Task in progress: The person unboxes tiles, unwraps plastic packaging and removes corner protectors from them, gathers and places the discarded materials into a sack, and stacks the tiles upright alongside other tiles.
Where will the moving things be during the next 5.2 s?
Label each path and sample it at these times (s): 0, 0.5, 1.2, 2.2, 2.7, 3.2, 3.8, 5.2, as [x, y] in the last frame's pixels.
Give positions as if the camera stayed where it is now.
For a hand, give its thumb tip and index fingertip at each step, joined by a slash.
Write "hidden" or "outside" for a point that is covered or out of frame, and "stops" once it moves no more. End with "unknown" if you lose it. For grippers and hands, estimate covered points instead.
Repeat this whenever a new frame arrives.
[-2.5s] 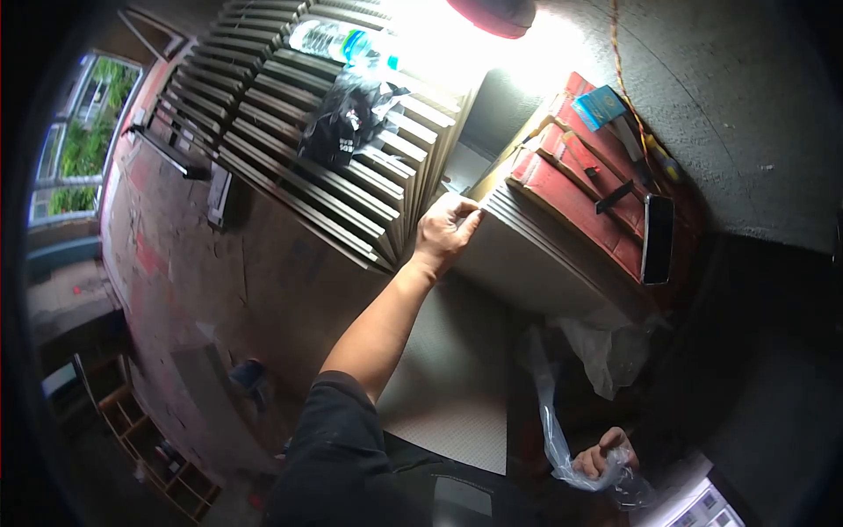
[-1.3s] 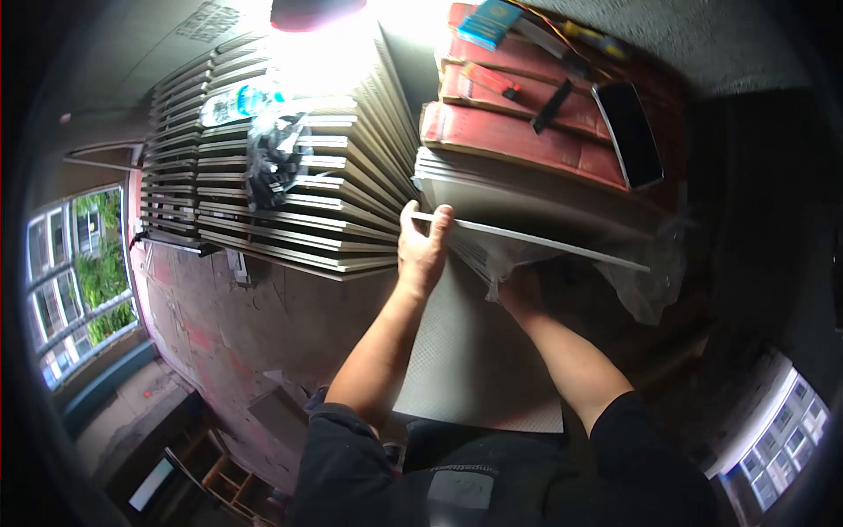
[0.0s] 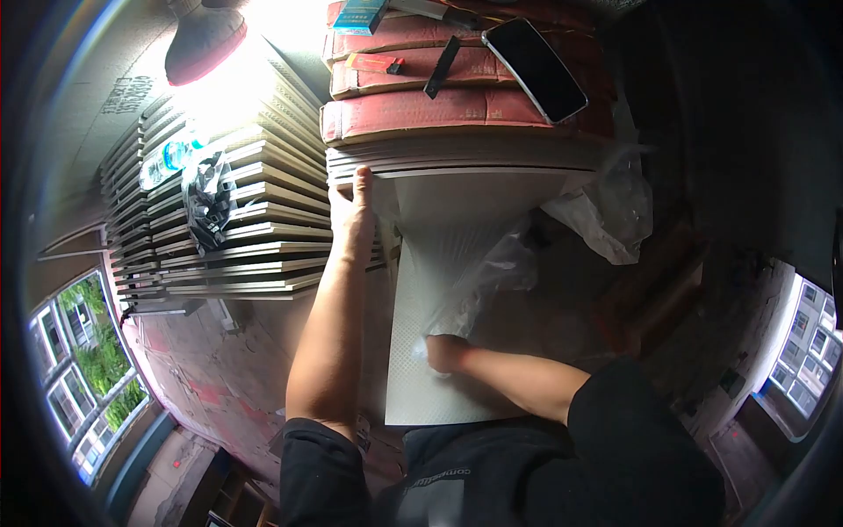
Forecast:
clear plastic wrap bundle: [464, 306] [459, 320] [428, 315] [377, 377] [581, 304] [673, 365] [685, 355] [468, 231]
large grey tile: [468, 200] [447, 205] [467, 199] [473, 191] [473, 191] [453, 197] [445, 321] [468, 351]
left hand: [363, 168]/[346, 168] [374, 179]/[343, 177] [423, 321]/[417, 326] [345, 419]/[339, 409] [496, 334]/[505, 287] [353, 170]/[335, 184] [336, 289]/[318, 274] [442, 252]/[431, 227]
right hand: [433, 355]/[434, 352] [465, 358]/[462, 350] [498, 200]/[500, 193] [418, 294]/[402, 255] [610, 310]/[600, 299] [679, 354]/[685, 349] [693, 345]/[688, 317] [479, 220]/[474, 218]

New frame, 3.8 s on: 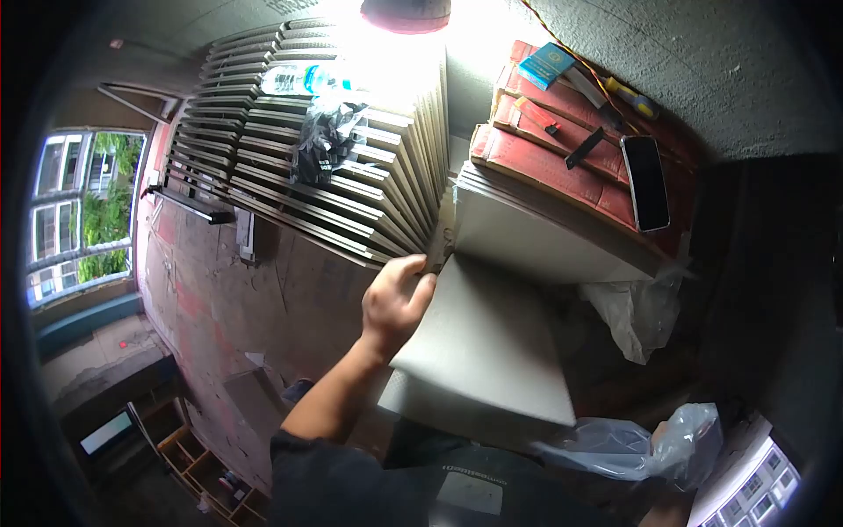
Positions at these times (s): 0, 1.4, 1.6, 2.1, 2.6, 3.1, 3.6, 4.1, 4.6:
clear plastic wrap bundle: [659, 448] [536, 282] [557, 274] [559, 274] [504, 291] [469, 280] [465, 280] [460, 280] [489, 333]
large grey tile: [487, 345] [472, 382] stops
large grey tile: [533, 244] [533, 244] [533, 244] [533, 244] [540, 251] [529, 247] [529, 247] [529, 247] [509, 250]
left hand: [432, 278]/[420, 258] [509, 289]/[509, 265] [513, 299]/[525, 270] [559, 250]/[573, 269] [502, 295]/[502, 284] [461, 305]/[464, 294] [453, 250]/[459, 225] [450, 278]/[448, 280] [475, 350]/[474, 349]
right hand: [669, 441]/[671, 419] [548, 277]/[543, 274] [547, 275]/[544, 266] [546, 282]/[552, 272] [579, 250]/[582, 258] [497, 265]/[517, 250] [465, 238]/[468, 240] [472, 269]/[469, 258] [517, 247]/[518, 238]

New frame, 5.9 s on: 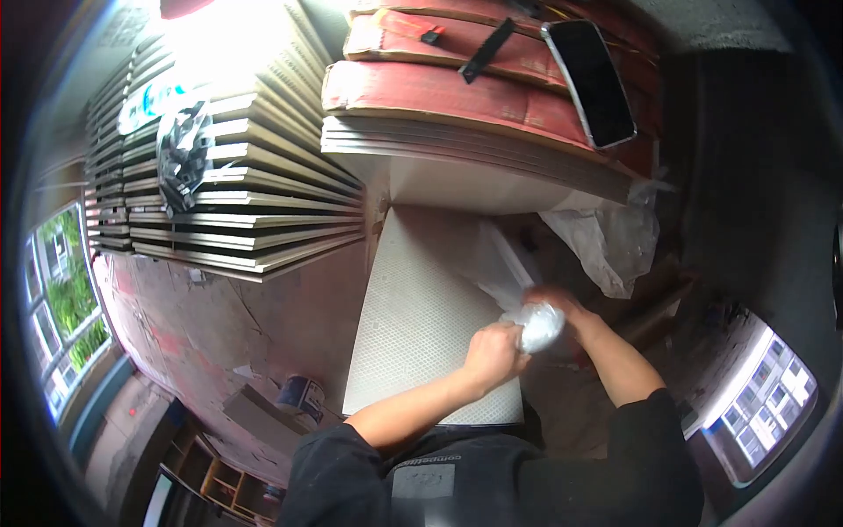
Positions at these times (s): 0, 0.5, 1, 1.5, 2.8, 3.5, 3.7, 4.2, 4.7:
clear plastic wrap bundle: [535, 321] [483, 283] [566, 321] [610, 365] [484, 272] [470, 236] [472, 235] [426, 299] [388, 373]
large grey tile: [474, 187] [474, 187] [474, 187] [479, 186] [438, 333] stops
large grey tile: hidden hidden hidden hidden [440, 182] [450, 173] [450, 173] [462, 188] [456, 191]
left hand: [526, 357]/[520, 341] [433, 267]/[432, 240] [529, 382]/[534, 334] [356, 149]/[324, 162] [363, 192]/[358, 185] [453, 198]/[472, 214] [452, 180]/[484, 187] [429, 292]/[431, 289] [390, 367]/[386, 363]
right hand: [534, 308]/[530, 309] [573, 414]/[566, 395] [586, 349]/[590, 281] [684, 330]/[647, 294] [528, 254]/[513, 228] [474, 215]/[482, 188] [474, 236]/[474, 210] [431, 179]/[444, 185] [433, 178]/[442, 182]

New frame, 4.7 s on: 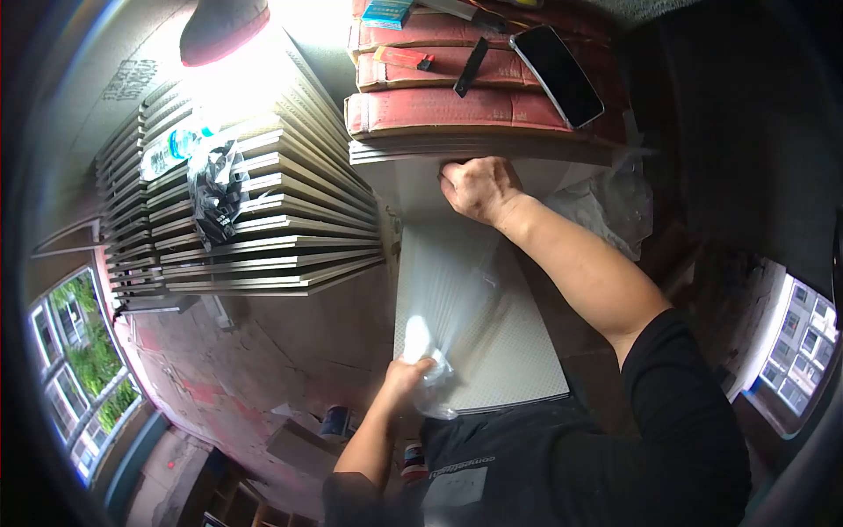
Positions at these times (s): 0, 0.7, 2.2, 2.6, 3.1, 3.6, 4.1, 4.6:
clear plastic wrap bundle: [432, 369] [479, 403] [647, 276] [690, 318] [624, 324] [548, 308] [554, 303] [513, 280]
large grey tile: [468, 187] [494, 181] [486, 181] [474, 288] [480, 328] stops
large grey tile: hidden hidden hidden [426, 186] [439, 180] [454, 176] [447, 178] [432, 196]
left hand: [433, 362]/[428, 361] [460, 444]/[448, 426] [372, 168]/[352, 186] [350, 268]/[325, 248] [348, 170]/[342, 171] [369, 154]/[351, 166] [362, 144]/[342, 160] [362, 167]/[348, 184]
right hand: [447, 178]/[454, 182] [447, 221]/[443, 210] [681, 254]/[696, 228] [746, 275]/[709, 247] [726, 289]/[660, 280] [588, 283]/[561, 262] [577, 292]/[574, 269] [514, 285]/[532, 244]

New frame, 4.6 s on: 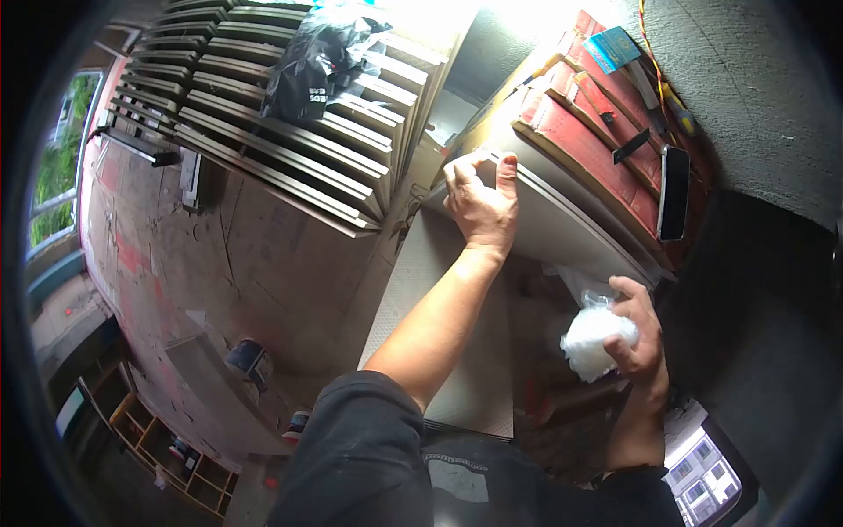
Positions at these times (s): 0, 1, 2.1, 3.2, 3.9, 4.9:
clear plastic wrap bundle: [597, 339] [622, 310] [613, 354] [536, 269] hidden [435, 402]
large grey tile: [553, 227] [591, 243] [510, 240] [540, 230] [544, 219] [554, 237]
left hand: [516, 159]/[478, 160] [520, 142]/[491, 146] [465, 225]/[461, 221] [528, 242]/[519, 253] [534, 233]/[546, 237] [435, 401]/[424, 392]
right hand: [611, 346]/[616, 317] [650, 300]/[641, 296] [629, 339]/[633, 334] [565, 254]/[559, 240] [586, 250]/[584, 248] [594, 230]/[588, 235]

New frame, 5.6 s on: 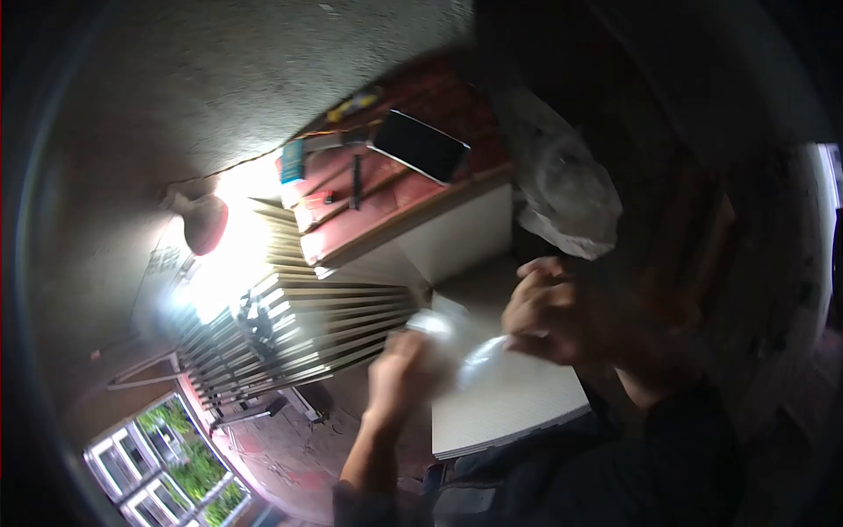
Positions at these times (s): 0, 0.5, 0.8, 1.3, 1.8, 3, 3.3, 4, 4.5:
clear plastic wrap bundle: [448, 343] [495, 326] [560, 291] [546, 312] [588, 295] [354, 305] [381, 287] [419, 302] [454, 368]
large grey tile: [435, 248] [435, 248] [427, 252] [422, 252] [450, 312] [483, 384] stops
large grey tile: [413, 244] [413, 244] [413, 244] [413, 244] [413, 244] [430, 257] [417, 252] [417, 246] [440, 244]
left hand: [430, 361]/[414, 337] [465, 361]/[436, 315] [321, 277]/[312, 287] [325, 271]/[323, 281] [369, 356]/[359, 344] [399, 312]/[408, 307] [371, 302]/[391, 283] [408, 281]/[413, 275] [454, 358]/[449, 352]
right hand: [507, 350]/[507, 333] [499, 324]/[502, 275] [573, 287]/[580, 238] [574, 284]/[576, 243] [605, 288]/[595, 245] [359, 299]/[345, 285] [381, 272]/[383, 261] [381, 255]/[384, 256] [394, 256]/[397, 257]

